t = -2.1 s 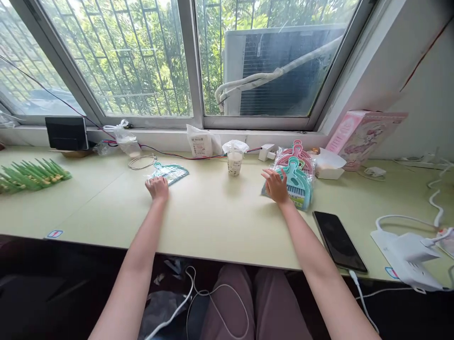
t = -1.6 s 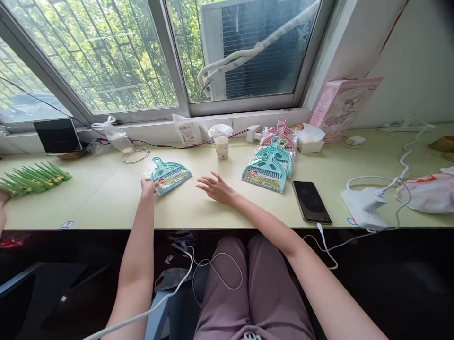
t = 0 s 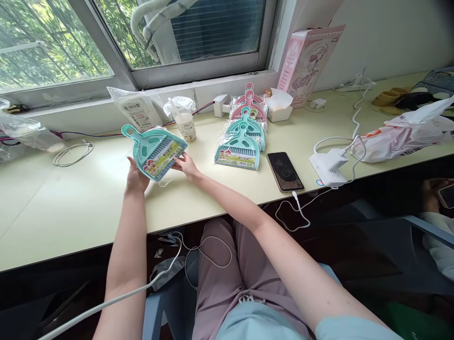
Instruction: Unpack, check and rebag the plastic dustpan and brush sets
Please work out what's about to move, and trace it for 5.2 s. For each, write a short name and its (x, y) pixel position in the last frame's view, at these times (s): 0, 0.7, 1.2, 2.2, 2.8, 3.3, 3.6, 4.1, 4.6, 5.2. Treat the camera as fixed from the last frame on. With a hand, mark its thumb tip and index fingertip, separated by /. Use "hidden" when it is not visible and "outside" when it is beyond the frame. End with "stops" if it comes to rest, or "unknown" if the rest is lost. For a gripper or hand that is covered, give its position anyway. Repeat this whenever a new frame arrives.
teal plastic dustpan: (156, 151) (159, 160) (169, 150) (122, 148) (164, 155) (159, 161) (156, 165) (165, 174) (163, 174) (176, 166)
small teal hand brush: (155, 149) (157, 159) (168, 149) (120, 147) (169, 148) (174, 150) (178, 165) (192, 169) (193, 168) (174, 168)
clear plastic bag: (157, 153) (151, 160) (98, 180) stops
colorful paper label card: (163, 158) (168, 165) (177, 158) (192, 188) (192, 188) (192, 188) (192, 188) (192, 188) (192, 188) hidden
left hand: (127, 154)/(149, 149) (126, 160)/(137, 153) unknown
right hand: (169, 156)/(173, 153) (172, 165)/(174, 155) (183, 159)/(185, 149) (178, 157)/(173, 146) (167, 156)/(168, 149) (172, 151)/(173, 147) (173, 150)/(180, 153) (190, 158)/(195, 158) (204, 155)/(201, 157) (180, 149)/(179, 150)

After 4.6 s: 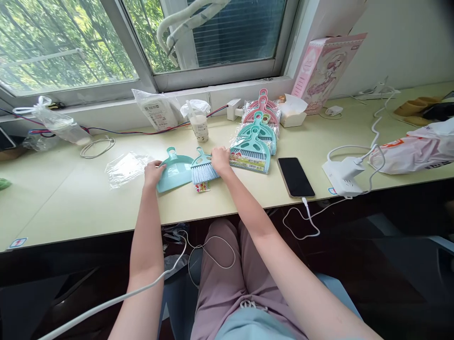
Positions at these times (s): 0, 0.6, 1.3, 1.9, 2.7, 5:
teal plastic dustpan: (175, 171) (188, 164) (184, 166) (182, 156) (130, 151) (172, 142)
small teal hand brush: (203, 167) (186, 166) (183, 163) (182, 154) (129, 150) (170, 140)
colorful paper label card: (202, 187) hidden hidden hidden (166, 158) (177, 149)
left hand: (166, 166)/(165, 165) (185, 162)/(186, 159) (174, 156)/(175, 160) (173, 159)/(172, 155) (121, 159)/(123, 156) (173, 154)/(162, 151)
right hand: (215, 156)/(211, 157) (193, 148)/(192, 149) (189, 150)/(190, 155) (197, 138)/(193, 144) (167, 176)/(167, 169) (181, 153)/(187, 153)

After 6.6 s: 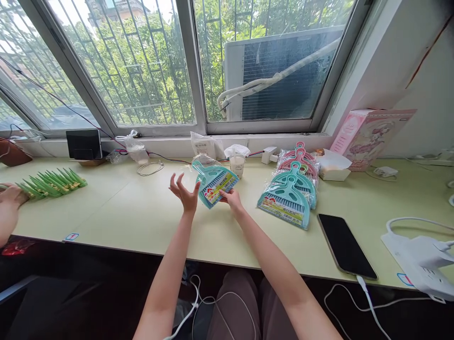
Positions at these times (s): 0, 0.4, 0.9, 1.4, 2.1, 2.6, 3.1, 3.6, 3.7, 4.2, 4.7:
teal plastic dustpan: (215, 181) (214, 180) (214, 177) (217, 177) (220, 178) (221, 180) (226, 178) (224, 180) (224, 178) (220, 183) (222, 186)
small teal hand brush: (214, 179) (213, 178) (213, 175) (215, 176) (219, 176) (220, 178) (225, 176) (222, 178) (223, 176) (219, 181) (220, 184)
clear plastic bag: (206, 168) (209, 170) (206, 167) (208, 169) (215, 169) (213, 168) (224, 165) (223, 169) (224, 170) (222, 177) (225, 181)
left hand: (199, 182)/(187, 176) (205, 183)/(206, 178) (211, 188)/(203, 180) (214, 188)/(206, 180) (219, 190)/(206, 178) (217, 190)/(206, 178) (215, 188)/(220, 185) (218, 192)/(222, 188) (212, 189)/(220, 185) (215, 191)/(208, 179) (219, 196)/(211, 180)
right hand: (217, 190)/(220, 189) (215, 189)/(220, 188) (217, 188)/(220, 187) (220, 186)/(224, 185) (219, 187)/(232, 182) (230, 181)/(232, 182) (233, 180)/(236, 181) (233, 180)/(235, 181) (232, 180)/(234, 182) (230, 184)/(232, 183) (235, 180)/(237, 184)

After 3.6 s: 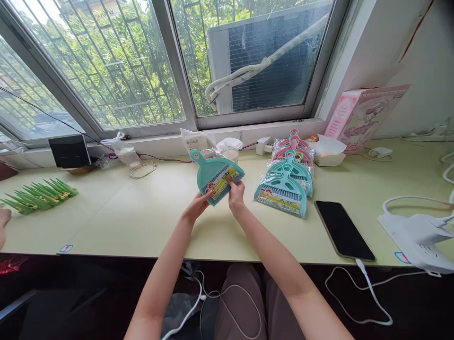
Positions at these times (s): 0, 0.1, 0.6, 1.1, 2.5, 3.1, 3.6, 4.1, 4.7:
teal plastic dustpan: (217, 176) (218, 174) (214, 180) (216, 182) (215, 176) (214, 176) (189, 174) (201, 184) (211, 188)
small teal hand brush: (216, 174) (216, 172) (213, 178) (215, 180) (214, 174) (212, 174) (187, 173) (200, 182) (211, 185)
clear plastic bag: (214, 165) (215, 165) (213, 172) (215, 176) (215, 180) (214, 181) (189, 176) (201, 185) (211, 189)
colorful paper label card: (222, 182) (222, 181) (218, 186) (220, 190) (219, 184) (217, 185) (194, 178) (204, 189) (212, 195)
left hand: (212, 189)/(216, 184) (205, 186)/(214, 181) (209, 188)/(201, 176) (214, 193)/(204, 177) (216, 191)/(215, 185) (214, 190)/(213, 186) (190, 186)/(189, 182) (198, 193)/(196, 188) (206, 197)/(204, 184)
right hand: (227, 175)/(230, 176) (226, 175)/(228, 177) (225, 179)/(227, 178) (230, 175)/(232, 179) (220, 182)/(222, 178) (219, 183)/(223, 180) (219, 180)/(213, 175) (218, 181)/(215, 183) (222, 184)/(228, 171)

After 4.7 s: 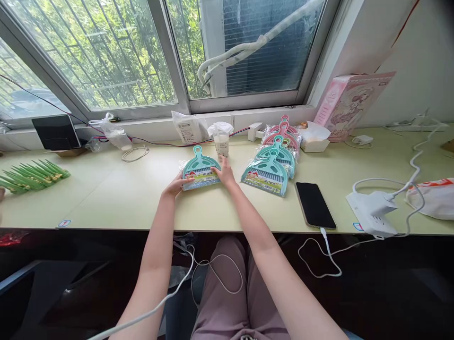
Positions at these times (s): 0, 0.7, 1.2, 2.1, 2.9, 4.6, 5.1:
teal plastic dustpan: (201, 171) (202, 166) (210, 172) (274, 165) (277, 143) (282, 165) (282, 165)
small teal hand brush: (201, 168) (202, 164) (210, 169) (275, 161) (278, 140) (284, 163) (284, 163)
clear plastic bag: (201, 172) (202, 167) (210, 173) (274, 166) (276, 144) (282, 166) (282, 166)
colorful paper label card: (201, 178) (203, 173) (211, 178) (272, 176) (274, 154) (277, 173) (277, 173)
left hand: (195, 179)/(194, 168) (195, 174)/(194, 172) (199, 177)/(204, 174) (200, 171)/(201, 172) (196, 169)/(197, 170) (171, 180)/(165, 171) (181, 181)/(184, 175)
right hand: (212, 167)/(217, 156) (212, 162)/(220, 154) (222, 183)/(226, 164) (255, 168)/(255, 157) (262, 148)/(262, 139) (254, 185)/(248, 184) (247, 180)/(246, 168)

